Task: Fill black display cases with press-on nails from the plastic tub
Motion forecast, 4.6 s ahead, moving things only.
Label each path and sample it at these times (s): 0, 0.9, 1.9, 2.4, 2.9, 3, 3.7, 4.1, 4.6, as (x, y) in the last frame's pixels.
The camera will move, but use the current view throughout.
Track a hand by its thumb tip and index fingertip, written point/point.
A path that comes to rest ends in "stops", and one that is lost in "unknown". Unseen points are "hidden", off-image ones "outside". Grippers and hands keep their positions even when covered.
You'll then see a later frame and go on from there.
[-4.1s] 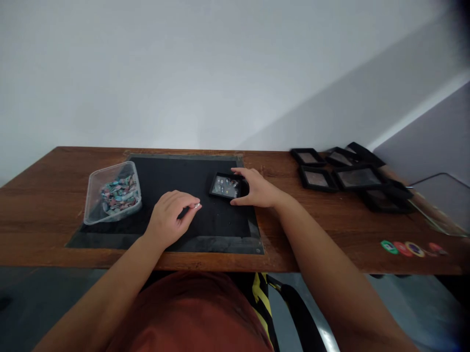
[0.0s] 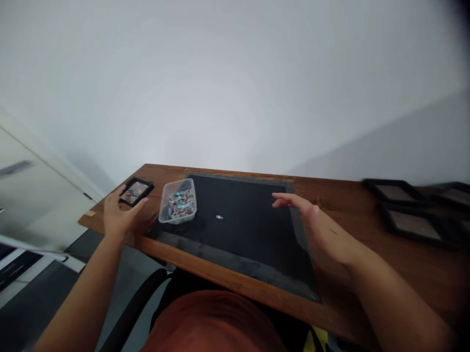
black display case filled with nails: (134, 193) (143, 199) hidden hidden (146, 194) stops
empty black display case: (416, 226) (416, 226) (446, 232) (357, 202) (339, 205) (334, 204) (323, 204) (324, 204) (321, 207)
left hand: (145, 198)/(126, 186) (150, 202)/(143, 194) unknown
right hand: (315, 207)/(276, 196) (276, 214)/(268, 209) (371, 190)/(430, 192) (336, 203)/(356, 195) (319, 204)/(354, 188) (317, 204)/(349, 188) (307, 208)/(327, 188) (306, 210)/(323, 190) (305, 212)/(320, 190)

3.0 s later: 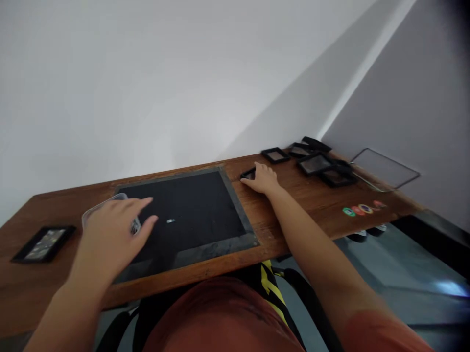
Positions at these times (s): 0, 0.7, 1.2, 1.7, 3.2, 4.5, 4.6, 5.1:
blue press-on nail: (170, 221) (169, 225) (169, 228) hidden (109, 194) (189, 219) (188, 219) (183, 222)
left hand: (154, 219)/(154, 202) (172, 218)/(175, 218) (166, 230)/(171, 225) unknown
right hand: (241, 178)/(255, 161) (237, 184)/(244, 165) (236, 186)/(242, 167) stops

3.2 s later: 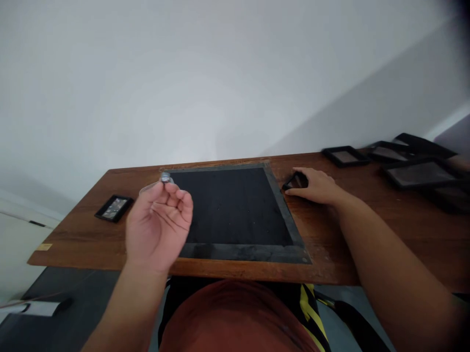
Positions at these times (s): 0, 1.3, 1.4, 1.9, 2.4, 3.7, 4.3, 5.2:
blue press-on nail: (166, 177) (236, 216) (235, 215) (229, 218) (218, 217) (201, 214) hidden hidden
left hand: (163, 184)/(168, 189) (238, 225)/(230, 220) (236, 224)/(228, 220) (230, 223)/(224, 222) (219, 221)/(215, 221) (200, 219)/(198, 222) (155, 199)/(150, 191) (170, 207)/(171, 201)

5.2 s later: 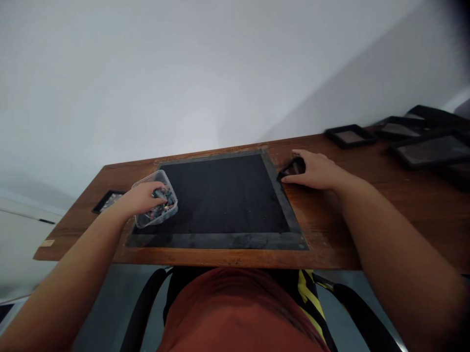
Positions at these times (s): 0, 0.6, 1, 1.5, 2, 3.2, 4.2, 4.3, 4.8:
empty black display case: (292, 169) (277, 168) (272, 174) (261, 183) (265, 189) stops
pinkish press-on nail: hidden hidden hidden (236, 178) (237, 186) (243, 189) (244, 193) stops
left hand: (165, 199)/(166, 193) (158, 188)/(159, 185) (175, 181)/(174, 174) (236, 176)/(233, 175) (238, 183)/(234, 168) (241, 190)/(236, 181) stops
right hand: (280, 178)/(289, 151) (265, 177)/(278, 138) (261, 184)/(268, 145) (252, 203)/(247, 160) (243, 195)/(242, 185) (244, 199)/(246, 190) stops

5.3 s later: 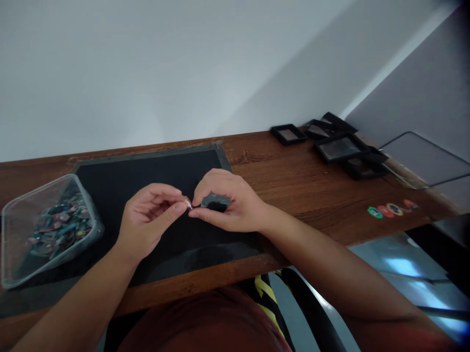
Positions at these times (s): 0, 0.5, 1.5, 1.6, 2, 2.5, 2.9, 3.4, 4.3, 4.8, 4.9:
pinkish press-on nail: (188, 203) (187, 205) (189, 207) (188, 206) (188, 206) (187, 211) (188, 215) (187, 215) (180, 201) (188, 218) (189, 219)
left hand: (186, 204)/(180, 195) (189, 207)/(182, 192) (189, 208)/(183, 192) (189, 208)/(182, 192) (188, 207)/(183, 185) (187, 211)/(180, 173) (187, 216)/(181, 175) (188, 215)/(186, 181) (182, 206)/(179, 186) (191, 223)/(188, 208) (192, 225)/(189, 210)
right hand: (189, 215)/(196, 208) (191, 212)/(196, 211) (192, 213)/(197, 211) (191, 213)/(197, 211) (192, 210)/(197, 211) (192, 212)/(196, 215) (193, 216)/(195, 219) (192, 218)/(197, 219) (220, 212)/(206, 169) (220, 214)/(203, 173) (219, 217)/(204, 177)

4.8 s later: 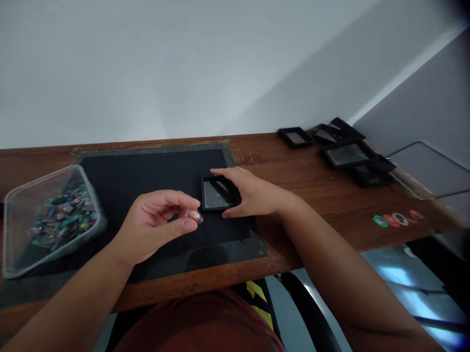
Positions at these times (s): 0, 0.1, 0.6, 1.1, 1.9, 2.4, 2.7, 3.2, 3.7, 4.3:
empty black display case: (220, 194) (219, 195) (220, 194) (220, 194) (218, 190) (199, 202) (199, 203) (226, 183) (223, 198) (208, 188)
pinkish press-on nail: (197, 216) (198, 218) (195, 222) (196, 220) (182, 190) hidden hidden hidden hidden hidden
left hand: (199, 222)/(197, 206) (200, 224)/(199, 208) (197, 225)/(201, 213) (194, 223)/(199, 214) (189, 192)/(182, 177) (201, 218)/(186, 166) (205, 218)/(187, 167) (213, 225)/(188, 161) (219, 240)/(204, 177) (215, 224)/(202, 183)
right hand: (224, 214)/(209, 171) (224, 217)/(210, 176) (224, 191)/(232, 188) (288, 237)/(276, 203) (225, 213)/(219, 160) (208, 237)/(199, 177) (209, 239)/(198, 177) (250, 179)/(196, 160) (237, 171)/(196, 194) (219, 177)/(199, 182)

